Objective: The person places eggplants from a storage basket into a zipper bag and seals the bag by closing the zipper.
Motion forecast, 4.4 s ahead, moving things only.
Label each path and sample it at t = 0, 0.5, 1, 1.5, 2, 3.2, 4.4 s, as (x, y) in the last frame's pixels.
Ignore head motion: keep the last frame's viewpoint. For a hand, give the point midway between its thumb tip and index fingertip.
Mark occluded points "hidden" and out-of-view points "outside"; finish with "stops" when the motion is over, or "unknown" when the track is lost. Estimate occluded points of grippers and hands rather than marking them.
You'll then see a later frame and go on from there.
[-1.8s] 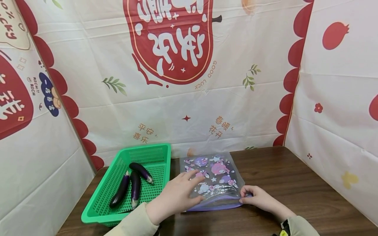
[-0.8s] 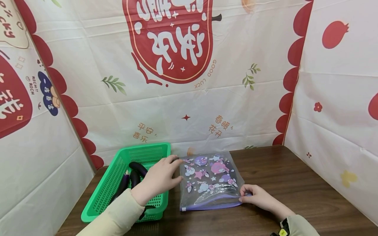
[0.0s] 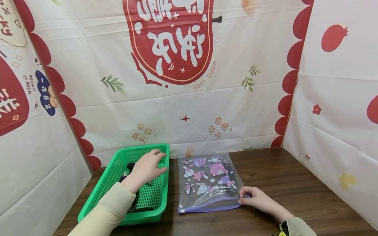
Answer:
left hand: (173, 162) (167, 160) (163, 162) (156, 165) (153, 168) (150, 174) (151, 174)

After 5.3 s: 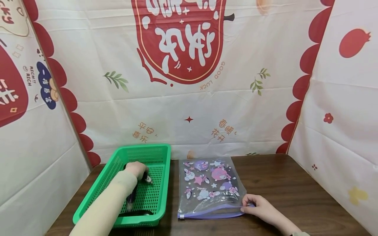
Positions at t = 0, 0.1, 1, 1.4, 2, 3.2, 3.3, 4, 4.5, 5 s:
left hand: (149, 176) (149, 177) (154, 176) (159, 175) (163, 173) (163, 169) stops

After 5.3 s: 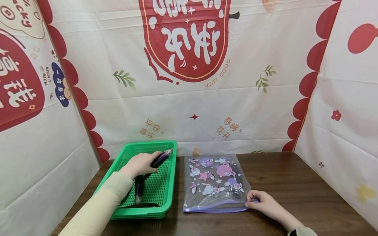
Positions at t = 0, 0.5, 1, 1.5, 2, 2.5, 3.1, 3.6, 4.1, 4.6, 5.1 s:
purple eggplant: (152, 166) (153, 167) (153, 168) (153, 168) (156, 171) (158, 172) (161, 174) (164, 176) (166, 177) (167, 179) (173, 180)
left hand: (166, 161) (167, 162) (168, 163) (169, 162) (172, 163) (174, 164) (178, 166) (180, 168) (184, 169) (185, 172) (189, 175)

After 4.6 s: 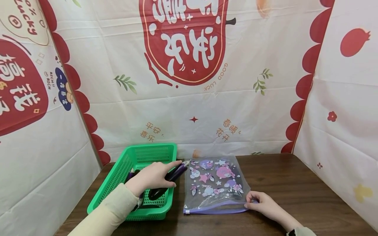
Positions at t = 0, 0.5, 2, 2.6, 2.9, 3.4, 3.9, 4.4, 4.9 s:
purple eggplant: (167, 180) (173, 181) (181, 191) (187, 198) (190, 203) (201, 210) (205, 215) (207, 217) (211, 219)
left hand: (185, 173) (189, 176) (199, 186) (205, 195) (208, 200) (220, 207) (224, 213) (225, 216) (230, 221)
right hand: (253, 204) (253, 204) (255, 203) (259, 202) stops

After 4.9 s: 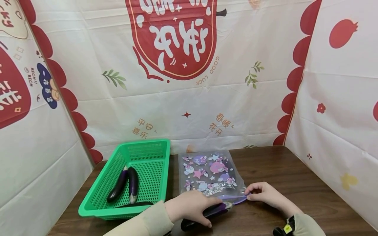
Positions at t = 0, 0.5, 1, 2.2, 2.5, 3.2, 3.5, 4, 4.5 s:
purple eggplant: (206, 214) (205, 213) (209, 210) (214, 206) (212, 214) (213, 206) (215, 203) (215, 202) (218, 200)
left hand: (224, 214) (219, 215) (223, 207) (222, 209) (219, 217) (223, 209) (223, 210) (225, 206) (228, 207)

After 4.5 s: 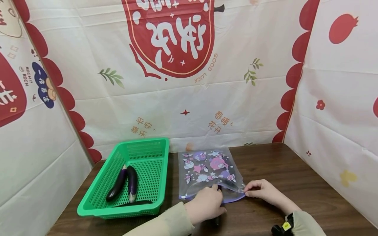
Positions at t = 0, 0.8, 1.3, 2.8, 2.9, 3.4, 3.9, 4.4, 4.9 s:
purple eggplant: (218, 198) (220, 196) (221, 189) (219, 182) (219, 181) (219, 176) (219, 173) stops
left hand: (228, 204) (228, 209) (230, 207) (235, 205) (233, 204) (233, 199) (233, 200) (231, 218) (209, 213)

